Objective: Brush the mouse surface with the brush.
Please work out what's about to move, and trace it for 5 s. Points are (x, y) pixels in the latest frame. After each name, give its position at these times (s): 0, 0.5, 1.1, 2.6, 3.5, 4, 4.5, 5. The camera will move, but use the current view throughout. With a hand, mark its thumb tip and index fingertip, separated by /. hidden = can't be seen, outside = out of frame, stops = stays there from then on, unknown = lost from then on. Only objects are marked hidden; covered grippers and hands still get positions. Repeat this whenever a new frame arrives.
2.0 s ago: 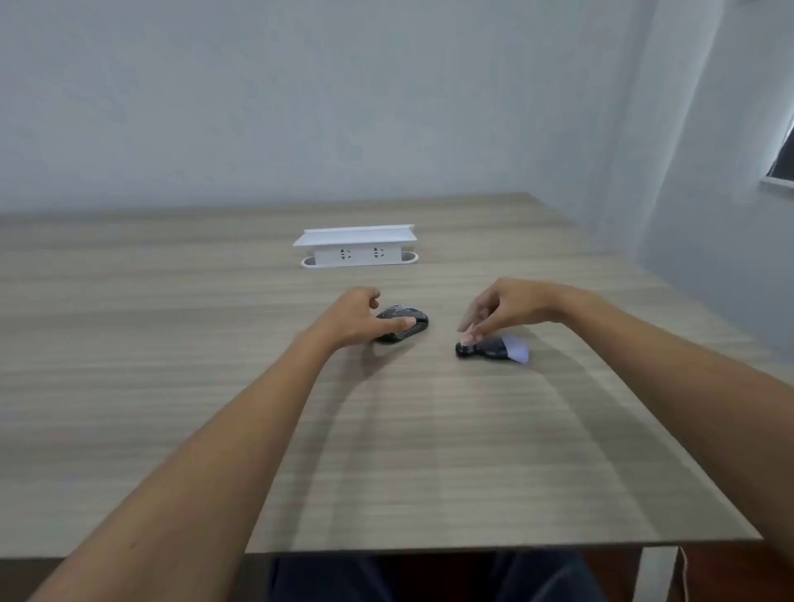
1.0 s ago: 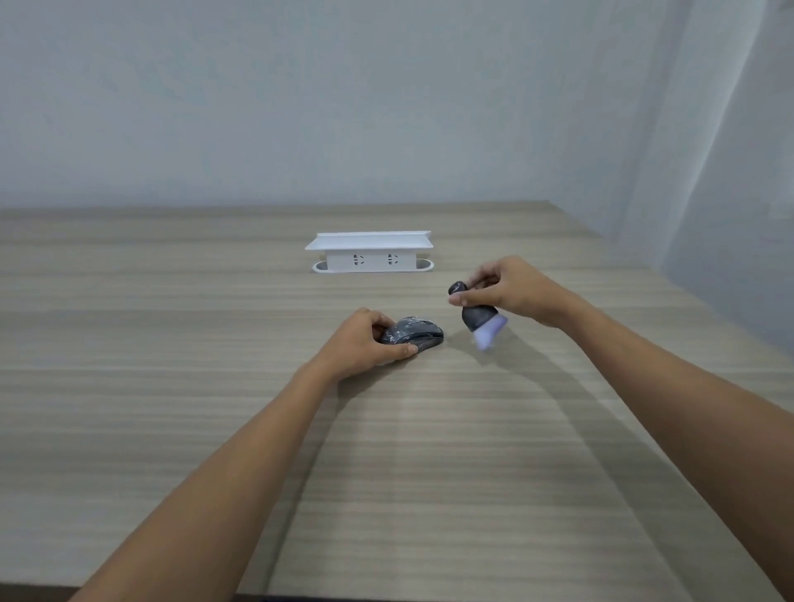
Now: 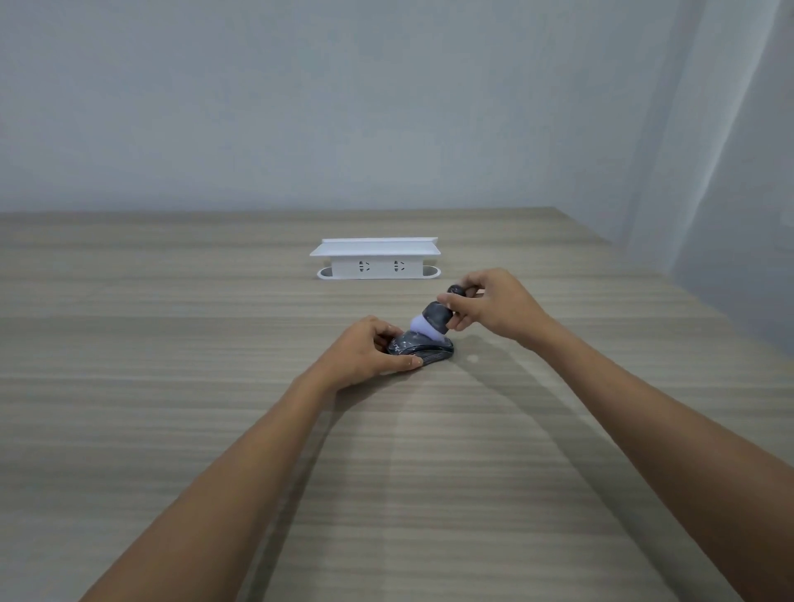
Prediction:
black brush with lavender bristles: (437, 315) (422, 312) (431, 312) (448, 318) (452, 320) (453, 320) (458, 323) (466, 329)
right hand: (443, 299)/(453, 306) (423, 293)/(439, 304) (434, 289)/(447, 305) (447, 295)/(462, 311) (452, 299)/(468, 317) (455, 300)/(468, 319) (462, 303)/(474, 323) (470, 309)/(482, 328)

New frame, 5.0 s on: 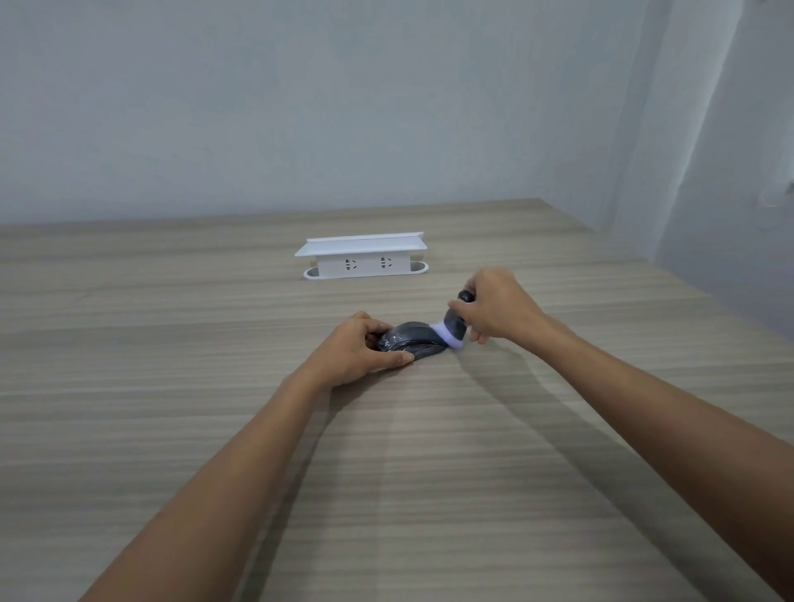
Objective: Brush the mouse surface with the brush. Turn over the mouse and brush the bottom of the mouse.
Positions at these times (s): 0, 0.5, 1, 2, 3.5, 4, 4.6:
black brush with lavender bristles: (455, 321) (455, 321) (450, 318) (446, 315) (445, 341) (437, 351) (437, 335)
left hand: (408, 358)/(401, 339) (409, 357)/(403, 340) (410, 357)/(401, 338) (409, 355)/(402, 336) (411, 347)/(404, 348) (411, 336)/(404, 345) (409, 335)/(402, 344)
right hand: (458, 301)/(472, 319) (458, 301)/(471, 321) (458, 298)/(467, 318) (450, 296)/(461, 316) (454, 339)/(464, 344) (456, 354)/(457, 366) (456, 338)/(453, 337)

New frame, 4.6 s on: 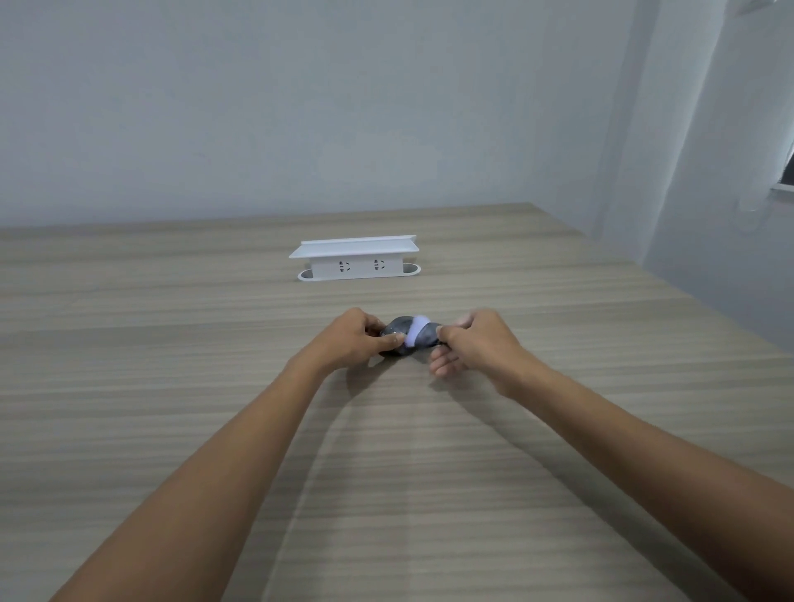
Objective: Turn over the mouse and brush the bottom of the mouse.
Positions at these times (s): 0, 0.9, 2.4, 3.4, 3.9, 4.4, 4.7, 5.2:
black computer mouse: (397, 333) (401, 333) (405, 335) (404, 334) (415, 337) (415, 336) (408, 336) (400, 332)
black brush with lavender bristles: (427, 334) (424, 348) (449, 329) (442, 334) (457, 310) (451, 312) (452, 322) (426, 335)
left hand: (400, 335)/(393, 343) (402, 333)/(393, 345) (404, 331)/(396, 341) (403, 332)/(397, 343) (403, 335)/(402, 334) (394, 337)/(402, 321) (395, 342)/(404, 313) (397, 352)/(409, 319)
right hand: (445, 337)/(442, 336) (442, 346)/(443, 358) (464, 328)/(466, 332) (459, 331)/(459, 335) (472, 303)/(476, 307) (462, 297)/(460, 305) (460, 303)/(458, 311) (435, 318)/(426, 319)

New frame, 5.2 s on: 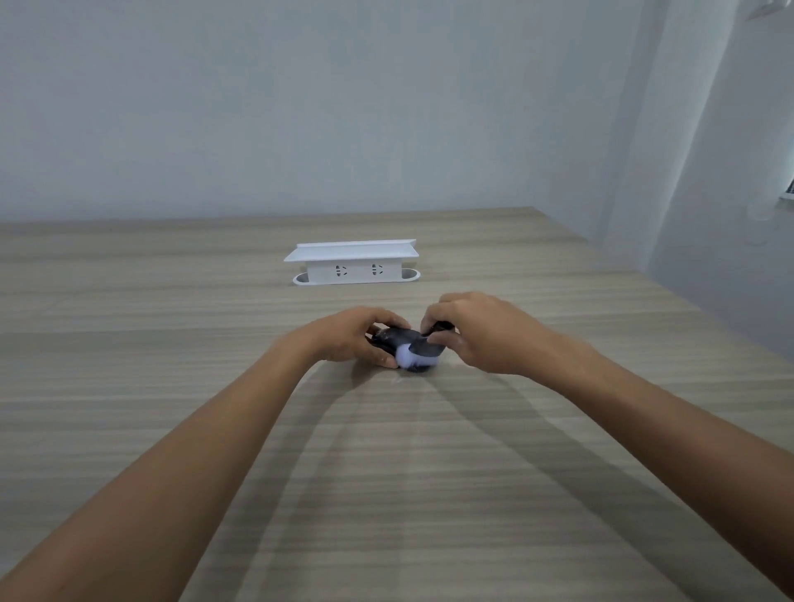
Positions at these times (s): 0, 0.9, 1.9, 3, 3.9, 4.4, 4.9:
black computer mouse: (397, 343) (407, 352) (397, 358) stops
black brush with lavender bristles: (424, 349) (447, 332) (438, 348) (448, 351) (454, 355) (433, 365) (441, 354)
left hand: (394, 365)/(407, 330) (390, 369)/(408, 332) (398, 335)/(381, 348) (406, 337)/(381, 346) (394, 369)/(406, 336) (388, 370)/(405, 343) (387, 369)/(403, 341)
right hand: (434, 330)/(424, 331) (454, 317)/(448, 320) (447, 331)/(447, 343) (450, 339)/(454, 348) (463, 340)/(464, 351) (452, 357)/(457, 365) (457, 351)/(464, 351)

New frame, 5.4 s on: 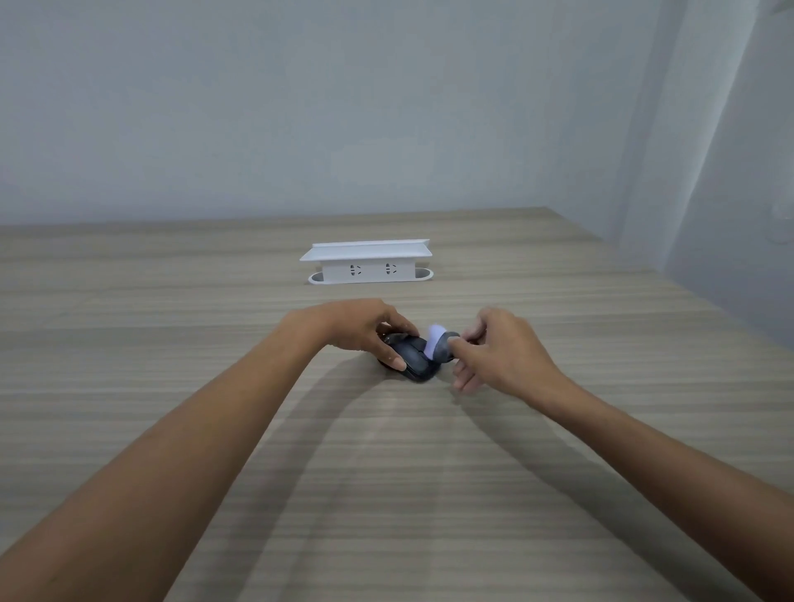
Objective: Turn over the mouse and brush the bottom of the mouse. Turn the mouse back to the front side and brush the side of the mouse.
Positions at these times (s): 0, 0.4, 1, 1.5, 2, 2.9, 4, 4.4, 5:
black computer mouse: (411, 356) (412, 356) (408, 356) (409, 356) (412, 357) (408, 358) (400, 360) stops
left hand: (403, 365)/(417, 339) (402, 365)/(416, 338) (403, 365)/(415, 340) (403, 366)/(417, 343) (404, 366)/(416, 342) (394, 364)/(400, 312) (421, 363)/(395, 363) (409, 359)/(409, 352) (402, 353)/(407, 345)

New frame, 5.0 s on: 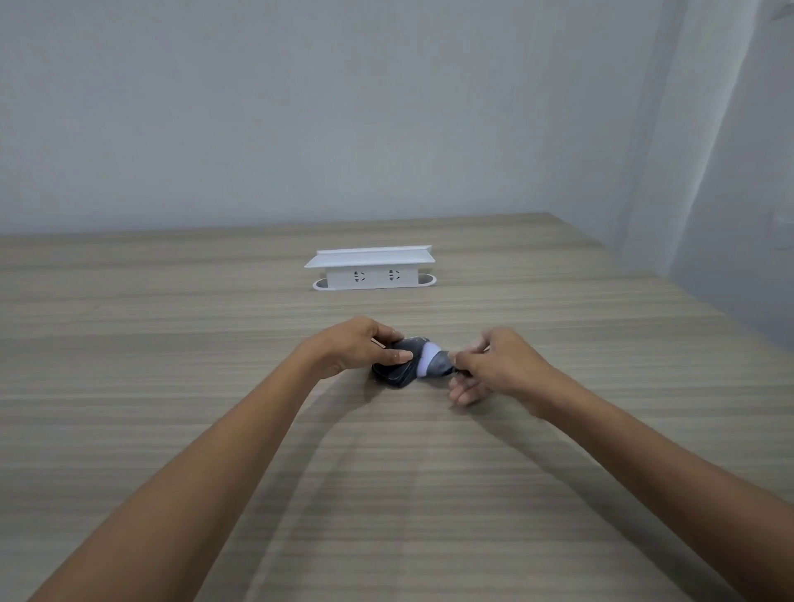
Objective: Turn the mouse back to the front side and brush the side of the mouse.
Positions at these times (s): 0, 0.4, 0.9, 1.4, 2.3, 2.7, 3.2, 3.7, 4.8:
black computer mouse: (401, 362) (402, 360) (400, 359) (400, 359) (401, 359) (405, 360) (410, 366) (417, 376) (419, 376)
black brush with lavender bristles: (439, 362) (428, 373) (426, 371) (425, 372) (424, 377) (452, 348) (453, 329) (444, 338) (453, 347)
left hand: (406, 358)/(411, 350) (406, 357)/(412, 348) (404, 357)/(409, 345) (406, 356)/(410, 344) (401, 357)/(409, 344) (405, 357)/(410, 345) (415, 380)/(407, 357) (408, 391)/(418, 363) (410, 392)/(419, 362)
right hand: (459, 360)/(464, 371) (445, 370)/(453, 382) (441, 367)/(447, 382) (442, 367)/(452, 380) (440, 373)/(450, 382) (465, 342)/(478, 346) (457, 308)/(465, 316) (440, 307)/(457, 327) (443, 320)/(464, 339)

